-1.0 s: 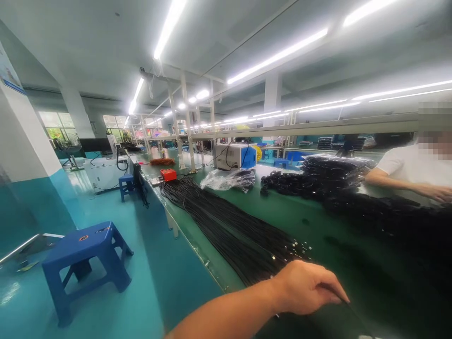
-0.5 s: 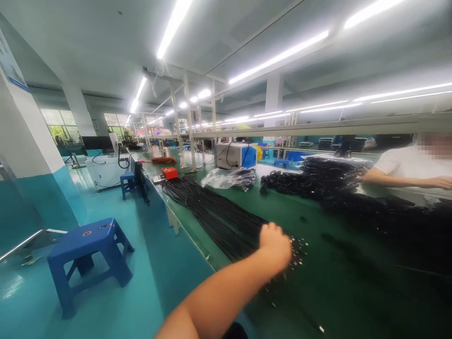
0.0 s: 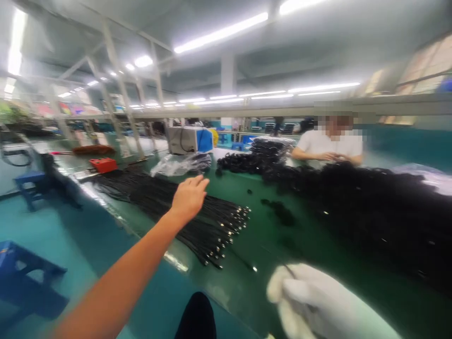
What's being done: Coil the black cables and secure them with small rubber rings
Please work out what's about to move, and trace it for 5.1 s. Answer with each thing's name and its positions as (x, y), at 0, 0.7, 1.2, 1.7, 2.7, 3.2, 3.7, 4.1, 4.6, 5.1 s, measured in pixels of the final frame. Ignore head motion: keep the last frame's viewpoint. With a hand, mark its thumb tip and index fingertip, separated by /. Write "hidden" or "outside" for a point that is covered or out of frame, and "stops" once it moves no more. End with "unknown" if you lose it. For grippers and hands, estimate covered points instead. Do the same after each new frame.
black cable: (237, 215) (273, 250) (281, 226) (289, 287) (288, 256) (278, 276) (294, 259) (282, 265) (283, 265) (292, 253)
left hand: (204, 195)/(210, 186) (274, 242)/(276, 249) (267, 232)/(271, 240) (268, 288)/(266, 295) (252, 244)/(250, 253) (276, 260)/(269, 255) (254, 243)/(253, 249) (275, 272)/(264, 270) (261, 234)/(262, 243) (273, 267)/(267, 273)

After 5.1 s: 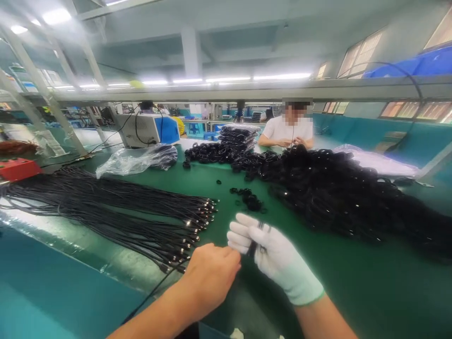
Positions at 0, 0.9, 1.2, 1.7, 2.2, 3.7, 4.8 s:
black cable: (253, 248) (241, 255) (247, 246) (225, 275) (224, 282) (214, 300) (197, 317)
left hand: (236, 266)/(230, 274) (207, 237)/(205, 248) (216, 253)/(214, 261) (223, 272)/(213, 263) (219, 250)/(218, 257) (209, 296)/(216, 283) (199, 297)/(215, 291)
right hand: (251, 227)/(240, 218) (242, 235)/(231, 221) (252, 223)/(242, 213) (221, 256)/(213, 253) (218, 271)/(212, 269) (203, 331)/outside outside

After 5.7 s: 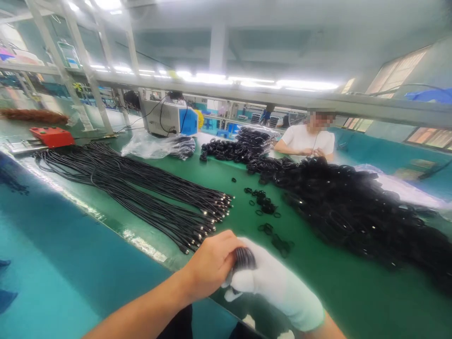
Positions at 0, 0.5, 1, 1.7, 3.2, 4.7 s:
black cable: (242, 263) (250, 256) (249, 262) (291, 238) (277, 242) (266, 247)
small black rubber ring: hidden hidden hidden (263, 226) (248, 260) (267, 235)
left hand: (234, 248)/(249, 255) (240, 243)/(244, 238) (237, 246)/(240, 248) (262, 227)/(264, 228) (249, 259)/(254, 250) (261, 238)/(274, 234)
right hand: (232, 279)/(226, 254) (246, 253)/(233, 251) (239, 265)/(234, 265) (290, 220)/(284, 222) (275, 236)/(263, 230) (270, 255)/(250, 242)

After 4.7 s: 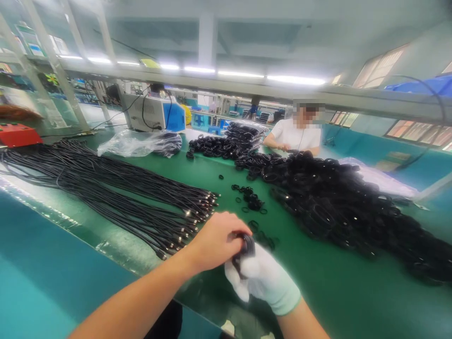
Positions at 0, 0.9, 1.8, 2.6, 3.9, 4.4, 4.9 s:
black cable: (243, 252) (230, 248) (229, 246) (227, 244) hidden hidden hidden
black cable: hidden hidden hidden hidden (167, 208) (163, 204) (214, 226)
left hand: (238, 242)/(251, 237) (232, 248)/(227, 252) (220, 234)/(233, 234) (223, 244)/(232, 229) (168, 209)/(168, 209) (160, 204)/(161, 202) (204, 203)/(210, 206)
right hand: (244, 262)/(227, 247) (227, 258)/(222, 239) (225, 259)/(221, 240) (231, 242)/(220, 239) unknown

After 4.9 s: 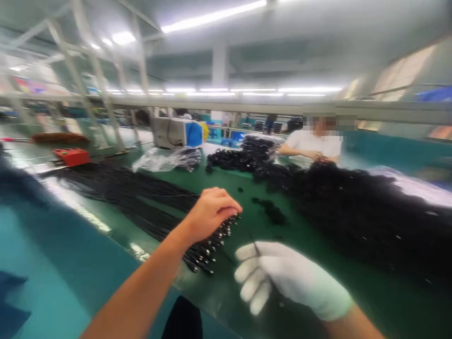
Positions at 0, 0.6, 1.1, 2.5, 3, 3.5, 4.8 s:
black cable: (251, 237) (269, 255) (277, 290) (277, 281) (273, 277) (278, 265) (279, 257)
left hand: (239, 215)/(243, 218) (264, 232)/(263, 240) (258, 292)/(255, 298) (257, 246)/(258, 253) (265, 277)/(258, 275) (242, 247)/(244, 255) (254, 265)/(250, 273)
right hand: (259, 260)/(243, 267) (269, 279)/(250, 294) (318, 221)/(306, 218) (291, 269)/(260, 259) (270, 258)/(255, 254) (290, 244)/(275, 240) (286, 235)/(273, 225)

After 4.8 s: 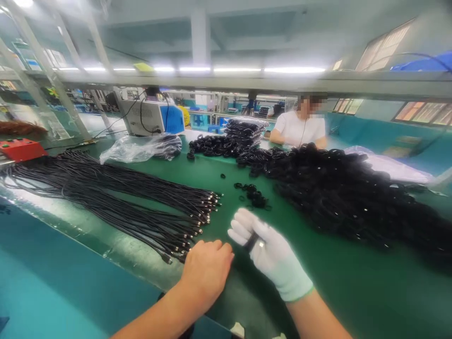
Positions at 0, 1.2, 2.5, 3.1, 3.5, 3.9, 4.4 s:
black cable: (251, 243) (197, 305) (232, 260) (210, 304) (234, 282) (211, 328) (232, 270)
left hand: (227, 253)/(224, 261) (119, 292)/(134, 277) (220, 278)/(225, 288) (200, 254)/(203, 262) (206, 274)/(210, 295) (204, 286)/(198, 284) (199, 294)/(204, 306)
right hand: (257, 220)/(245, 211) outside (277, 228)/(269, 237) (214, 289)/(179, 294) (233, 257)/(224, 260) (208, 313)/(178, 313) (236, 246)/(231, 250)

